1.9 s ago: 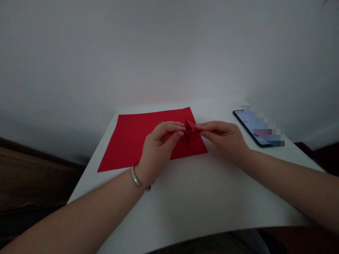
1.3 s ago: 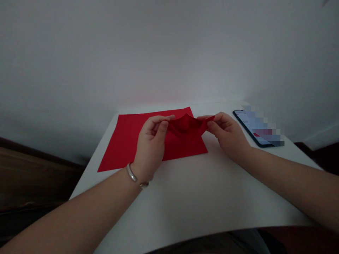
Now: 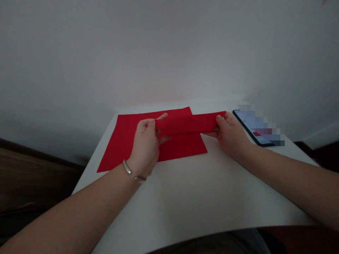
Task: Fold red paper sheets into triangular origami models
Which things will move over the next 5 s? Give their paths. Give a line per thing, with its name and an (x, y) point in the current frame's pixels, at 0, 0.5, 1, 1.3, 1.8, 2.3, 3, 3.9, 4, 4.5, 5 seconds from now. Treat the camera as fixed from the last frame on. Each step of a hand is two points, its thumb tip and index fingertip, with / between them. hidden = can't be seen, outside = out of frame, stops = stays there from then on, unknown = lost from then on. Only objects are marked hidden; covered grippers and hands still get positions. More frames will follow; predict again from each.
folded red origami boat: (189, 124) (191, 126) (190, 127) (188, 128) (189, 129) (189, 136) (186, 138) (190, 135) stops
left hand: (155, 118)/(156, 122) (177, 126)/(166, 110) (176, 124)/(177, 122) (174, 123)/(172, 120) (176, 128)/(170, 121) (170, 132)/(168, 123) (166, 135)/(168, 130) (182, 149)/(189, 135) (185, 152)/(188, 135) (185, 160)/(187, 139) (186, 161)/(188, 141)
right hand: (213, 115)/(214, 114) (211, 115)/(215, 116) (205, 120)/(209, 122) (205, 120)/(210, 122) (202, 123)/(210, 126) (202, 132)/(208, 131) (204, 133)/(208, 133) (198, 145)/(189, 139) (199, 145)/(189, 139) (199, 146)/(189, 140) (199, 145)/(189, 142)

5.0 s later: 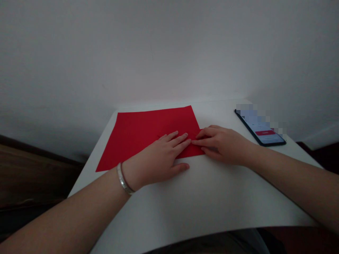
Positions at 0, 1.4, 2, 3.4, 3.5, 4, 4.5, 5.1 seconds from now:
left hand: (189, 165)/(190, 142) (189, 163)/(174, 140) (187, 160)/(173, 142) (200, 167)/(197, 141) (200, 167)/(197, 141) (198, 166)/(192, 139) (177, 150)/(159, 130) (180, 144)/(180, 125)
right hand: (203, 147)/(191, 144) (201, 152)/(201, 143) (201, 156)/(204, 143) (200, 156)/(211, 128) (200, 155)/(211, 127) (192, 169)/(192, 136) (195, 165)/(193, 136) (199, 147)/(194, 126)

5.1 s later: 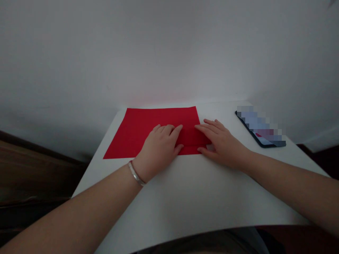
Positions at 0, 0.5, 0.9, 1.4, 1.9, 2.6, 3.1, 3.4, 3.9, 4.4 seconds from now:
folded red origami boat: (189, 138) (192, 136) (193, 112) (192, 127) (194, 122) (193, 123) (191, 137) (194, 139) (190, 140) (192, 127)
left hand: (181, 144)/(182, 126) (185, 141)/(184, 139) (179, 129)/(181, 127) (189, 133)/(181, 120) (198, 128)/(199, 119) (206, 133)/(205, 121) (201, 118)/(212, 122) (199, 127)/(205, 123) (200, 131)/(203, 125) (204, 134)/(203, 121)
right hand: (199, 147)/(195, 127) (203, 140)/(197, 124) (208, 136)/(216, 102) (201, 135)/(198, 124) (196, 142)/(195, 125) (199, 145)/(194, 117) (190, 131)/(191, 116) (191, 138)/(190, 120) (191, 140)/(190, 120) (194, 143)/(193, 113)

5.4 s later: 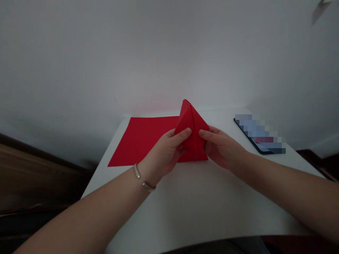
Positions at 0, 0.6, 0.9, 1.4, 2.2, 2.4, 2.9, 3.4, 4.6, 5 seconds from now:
folded red origami boat: (192, 128) (192, 131) (193, 131) (193, 131) (194, 130) (193, 128) (190, 124) (183, 114) (183, 137) (183, 137)
left hand: (193, 128)/(196, 129) (189, 128)/(192, 130) (194, 130)/(195, 131) (191, 131)/(193, 130) (178, 118)/(191, 126) (179, 118)/(191, 124) (184, 122)/(190, 124) (186, 127)/(189, 120) (160, 126)/(161, 115) (159, 134)/(160, 127)
right hand: (198, 130)/(191, 127) (202, 128)/(196, 130) (200, 127)/(194, 128) (204, 128)/(197, 130) (205, 120)/(196, 124) (205, 121)/(194, 123) (202, 124)/(195, 121) (198, 133)/(196, 128) (204, 143)/(199, 139) (207, 139)/(203, 141)

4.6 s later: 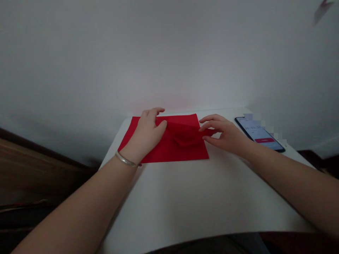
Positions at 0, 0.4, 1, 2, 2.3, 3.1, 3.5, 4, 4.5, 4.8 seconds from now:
folded red origami boat: (185, 133) (185, 133) (189, 139) (198, 132) (202, 135) (194, 134) (192, 137) (189, 137) (221, 121) (224, 120)
left hand: (164, 122)/(164, 112) (163, 129)/(164, 123) (167, 129)/(165, 127) (189, 143)/(194, 139) (205, 161)/(212, 151) (174, 135)/(180, 136) (167, 133)/(174, 132) (160, 130)/(167, 124) (179, 155)/(179, 136) (179, 152)/(179, 136)
right hand: (204, 138)/(200, 134) (207, 134)/(204, 136) (210, 136)/(203, 132) (208, 128)/(205, 130) (214, 126)/(208, 121) (213, 127)/(209, 118) (213, 132)/(211, 131) (211, 136)/(209, 135) (231, 124)/(239, 124) (233, 126)/(240, 126)

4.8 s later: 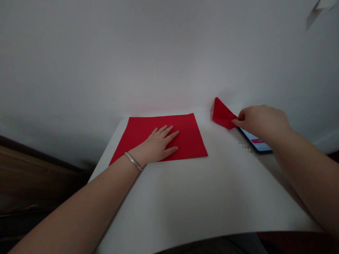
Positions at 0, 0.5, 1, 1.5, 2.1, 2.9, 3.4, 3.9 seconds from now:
folded red origami boat: (223, 115) (223, 114) (224, 114) (224, 105) stops
flat red paper sheet: (151, 128) (151, 128) (151, 128) (151, 128) (151, 128) (158, 113) (205, 123) (170, 122)
left hand: (177, 148)/(178, 132) (177, 148)/(178, 132) (178, 148)/(178, 132) (181, 142)/(183, 129) (188, 149)/(188, 136) (173, 118)/(173, 116) (191, 133)/(194, 131) (189, 133)/(190, 136)
right hand: (232, 121)/(239, 122) (230, 120)/(237, 122) (227, 116)/(235, 114) (198, 146)/(194, 142) (200, 141)/(196, 143) (197, 147)/(191, 140) (198, 144)/(189, 131) (198, 143)/(187, 133)

